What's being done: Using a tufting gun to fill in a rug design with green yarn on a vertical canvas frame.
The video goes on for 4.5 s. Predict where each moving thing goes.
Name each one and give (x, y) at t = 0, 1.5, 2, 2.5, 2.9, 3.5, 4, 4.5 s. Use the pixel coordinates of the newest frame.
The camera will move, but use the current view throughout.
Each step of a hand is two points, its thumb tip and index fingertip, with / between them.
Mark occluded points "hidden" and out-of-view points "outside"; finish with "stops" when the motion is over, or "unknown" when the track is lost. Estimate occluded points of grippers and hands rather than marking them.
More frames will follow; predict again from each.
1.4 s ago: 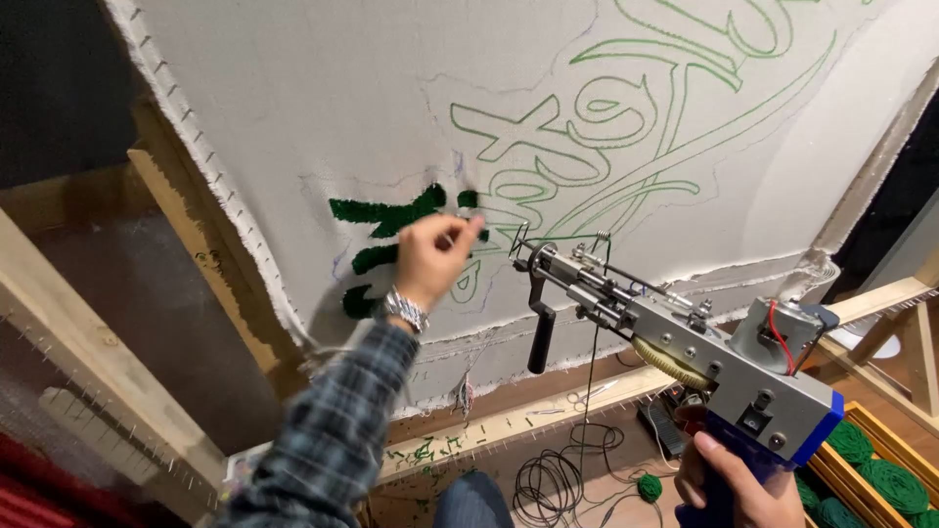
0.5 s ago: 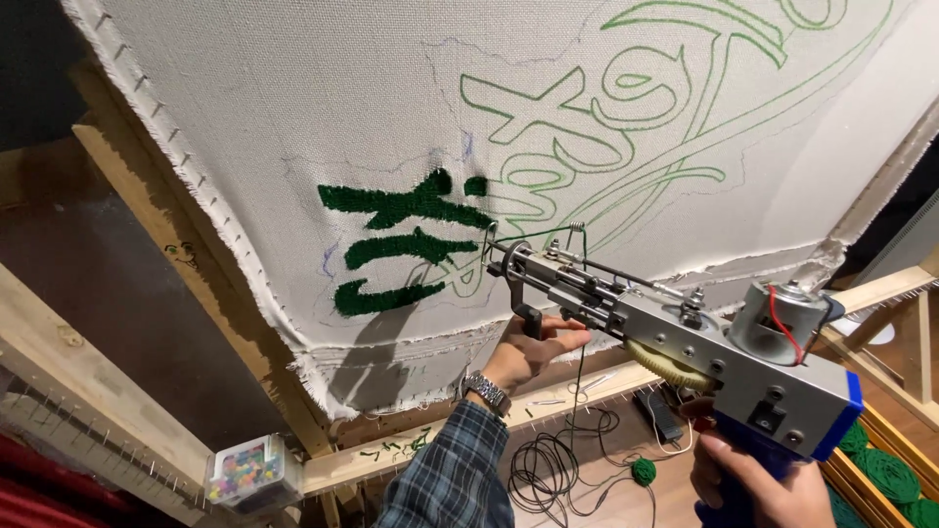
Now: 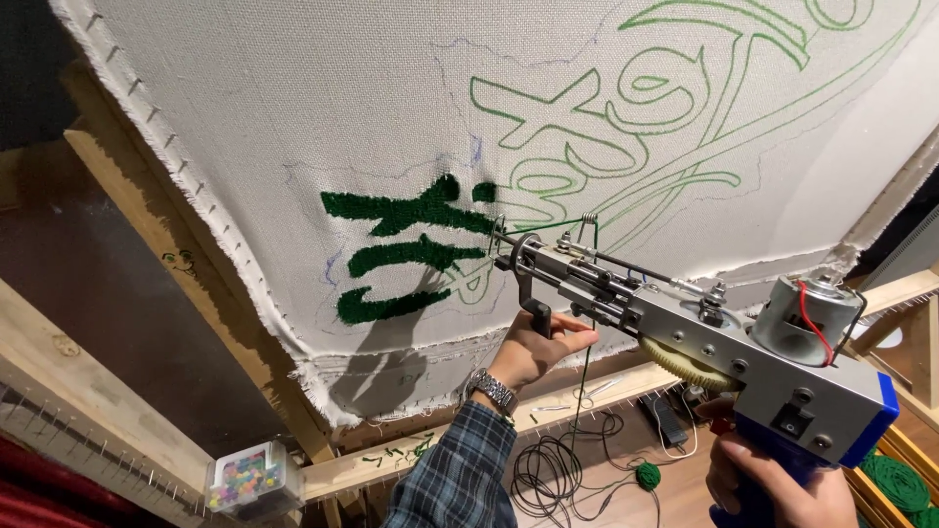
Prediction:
silver and blue tufting gun: (726, 359) (692, 310) (632, 271) (625, 269) (640, 256) (695, 289) (794, 328) (721, 334)
green yarn strand: (587, 359) (566, 309) (540, 279) (542, 276) (543, 279) (585, 313) (650, 357) (601, 391)
left hand: (596, 335)/(593, 334) (576, 280)/(570, 282) (549, 251)/(531, 260) (539, 242)/(543, 249) (550, 231)/(550, 237) (587, 268)/(593, 269) (640, 289)/(643, 286) (595, 336)/(600, 336)
right hand: (725, 436)/(698, 409) (684, 383)/(664, 367) (620, 346)/(624, 327) (605, 337)/(602, 316) (619, 325)/(614, 311) (686, 369)/(665, 340) (792, 419)/(753, 385) (767, 437)/(719, 406)

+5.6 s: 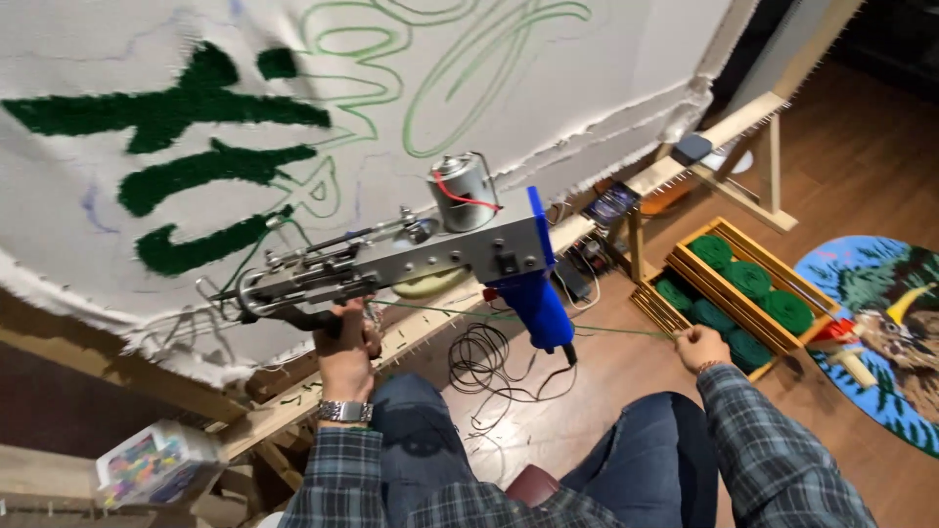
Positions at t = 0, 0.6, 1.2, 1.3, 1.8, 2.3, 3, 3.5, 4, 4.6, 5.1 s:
silver and blue tufting gun: (440, 260) (473, 286) (483, 287) (483, 288) (487, 295) (497, 286) (509, 290) (549, 258) (560, 239) (560, 226) (561, 192)
green yarn strand: (631, 331) (694, 229) (741, 120) (741, 124) (723, 101) (690, 191) (663, 262) (563, 250) (410, 231) stops
small green yarn ball: hidden (601, 334) (608, 434) (610, 446) (607, 425) (595, 435) hidden hidden hidden hidden hidden
left hand: (357, 303)/(357, 320) (387, 317)/(381, 338) (389, 315)/(394, 326) (391, 314)/(403, 316) (396, 318)/(408, 325) (401, 322)/(407, 324) (407, 313)/(417, 317) (436, 291)/(443, 297) (453, 268)/(450, 280) (439, 241)/(440, 252) (423, 183)/(424, 174)
right hand: (673, 339)/(674, 339) (716, 177)/(695, 195) (789, 69)/(766, 68) (769, 70)/(771, 70) (822, 39)/(800, 23) (794, 44)/(775, 65) (652, 214)/(655, 229) (622, 328)/(591, 289) (576, 287)/(590, 307) (583, 302)/(563, 299) (569, 266)/(578, 263)

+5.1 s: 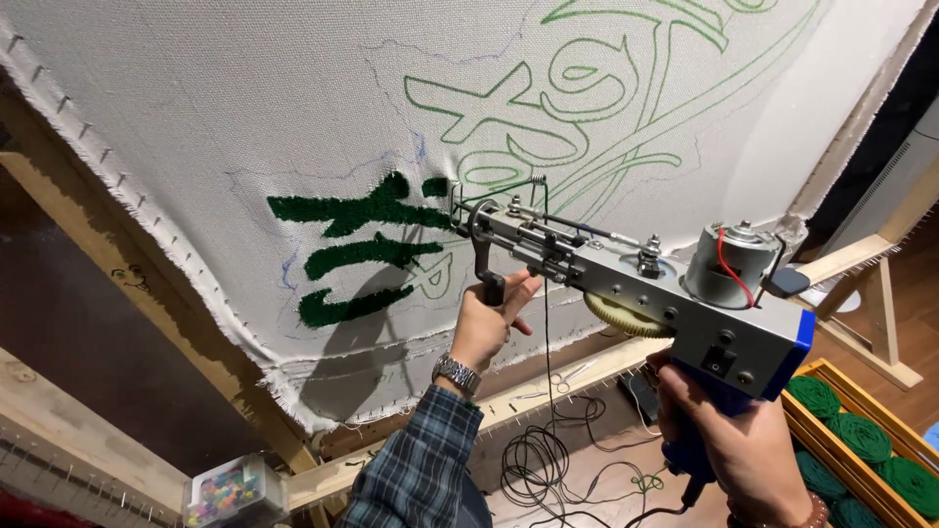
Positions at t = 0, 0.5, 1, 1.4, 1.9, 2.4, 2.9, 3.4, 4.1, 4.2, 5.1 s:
silver and blue tufting gun: (657, 308) (641, 299) (635, 290) (622, 281) (567, 258) (562, 249) (564, 238) (606, 260) (671, 290) (664, 292) (630, 280)
green yarn strand: (547, 337) (547, 337) (547, 337) (547, 337) (547, 337) (547, 337) (547, 337) (547, 337) (544, 319) (544, 321) (525, 309)
left hand: (536, 284)/(533, 275) (524, 274)/(527, 270) (520, 271)/(519, 264) (513, 264)/(516, 259) (489, 238)/(493, 241) (490, 231)/(488, 243) (488, 219)/(481, 246) (520, 246)/(506, 252) (563, 281)/(565, 277) (560, 279)/(564, 285) (536, 264)/(535, 278)
right hand: (664, 374)/(671, 373) (646, 360)/(654, 361) (640, 353)/(648, 355) (627, 341)/(628, 338) (570, 326)/(567, 302) (550, 308)/(577, 298) (545, 289)/(553, 302) (602, 326)/(600, 310) (674, 361)/(663, 354) (668, 362)/(670, 372) (632, 343)/(638, 347)

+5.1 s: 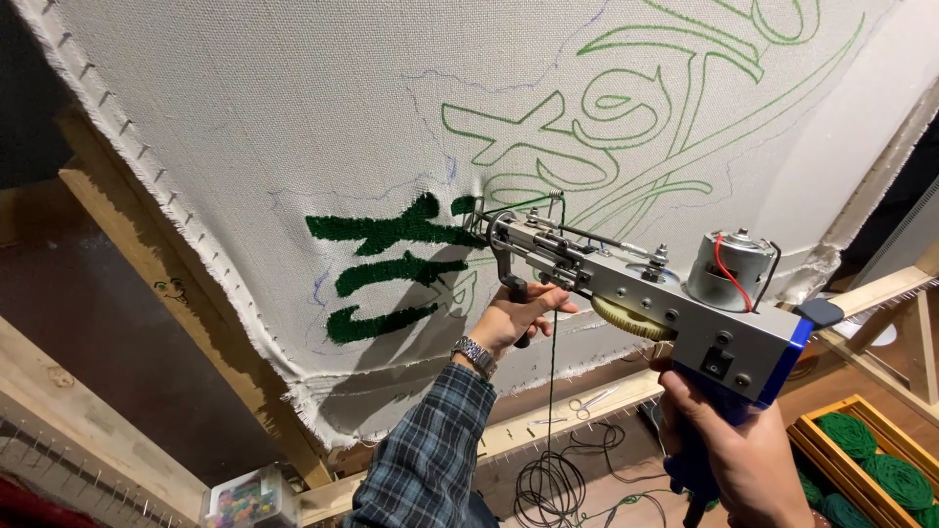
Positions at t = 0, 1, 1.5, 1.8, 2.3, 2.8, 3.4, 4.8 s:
silver and blue tufting gun: (663, 311) (588, 269) (595, 256) (607, 258) (686, 302) (718, 316) (699, 324) (599, 276)
green yarn strand: (555, 337) (525, 302) (538, 302) (547, 303) (576, 332) (589, 343) (581, 357) (533, 311)
left hand: (564, 290)/(562, 303) (528, 256)/(532, 261) (523, 240)/(533, 247) (534, 245)/(523, 255) (580, 288)/(585, 295) (593, 306)/(594, 313) (587, 315)/(591, 314) (540, 266)/(539, 272)
right hand: (667, 377)/(672, 382) (578, 333)/(584, 328) (584, 314)/(592, 325) (599, 316)/(608, 329) (683, 375)/(696, 375) (727, 389)/(699, 377) (704, 394)/(697, 394) (592, 336)/(598, 342)

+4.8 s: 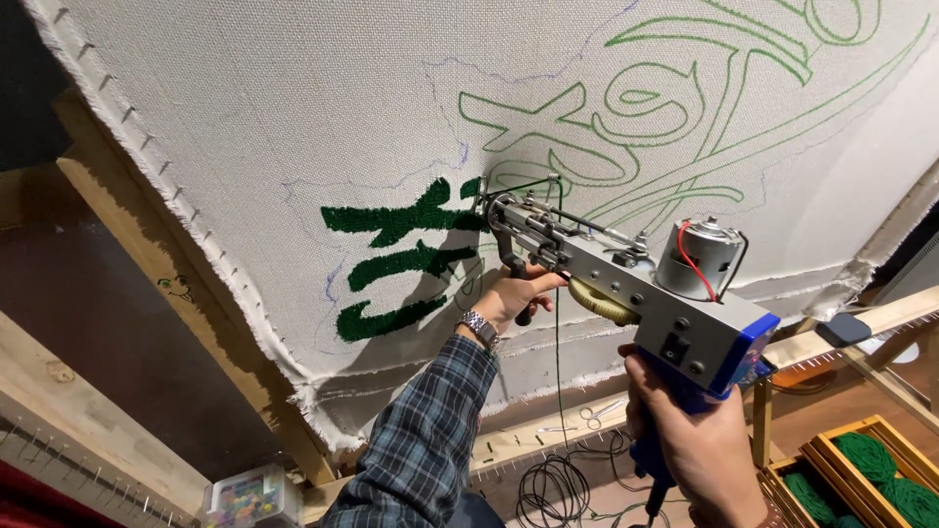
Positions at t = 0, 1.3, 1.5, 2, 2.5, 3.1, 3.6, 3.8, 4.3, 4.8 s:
silver and blue tufting gun: (634, 296) (670, 294) (700, 320) (779, 351) (721, 344) (677, 311) (628, 289) (628, 284) (646, 283) (731, 330)
green yarn strand: (559, 330) (576, 326) (603, 340) (634, 367) (606, 376) (583, 345) (567, 318) (565, 313) (581, 332) (598, 353)
left hand: (565, 279)/(564, 285) (583, 282)/(576, 279) (596, 294)/(604, 300) (639, 322)/(644, 324) (615, 330)/(616, 331) (591, 298)/(593, 302) (564, 270)/(558, 276) (560, 264)/(564, 267) (565, 259)/(576, 264) (615, 301)/(595, 297)
right hand: (629, 368)/(634, 373) (666, 371)/(664, 375) (697, 405)/(685, 379) (774, 449)/(751, 418) (728, 443)/(724, 424) (677, 395)/(661, 372) (628, 375)/(629, 355) (625, 368)/(633, 356) (639, 364)/(635, 353) (728, 425)/(725, 416)

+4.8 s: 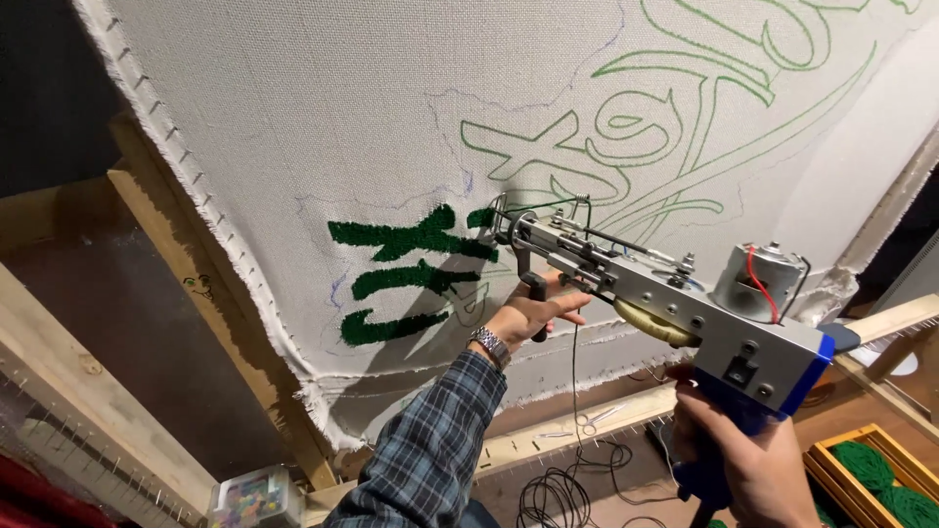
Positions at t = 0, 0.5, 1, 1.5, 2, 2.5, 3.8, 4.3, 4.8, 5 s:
silver and blue tufting gun: (690, 317) (723, 335) (685, 328) (640, 298) (599, 275) (608, 269) (750, 353) (744, 382) (733, 388) (730, 392)
green yarn strand: (575, 345) (596, 367) (567, 364) (550, 331) (541, 306) (551, 304) (646, 386) stops
left hand: (590, 297)/(574, 295) (610, 319)/(610, 320) (593, 318)/(580, 313) (573, 288)/(575, 296) (546, 262)/(541, 279) (548, 252)/(553, 256) (599, 327)/(595, 282) (491, 230)/(488, 220) (499, 262)/(484, 251) (496, 248)/(483, 228)
right hand: (683, 398)/(682, 392) (721, 419)/(703, 396) (680, 407)/(688, 410) (639, 374)/(630, 354) (600, 354)/(621, 340) (603, 346)/(609, 337) (747, 438)/(728, 434) (734, 460)/(728, 449) (725, 470)/(735, 459) (725, 472)/(717, 455)

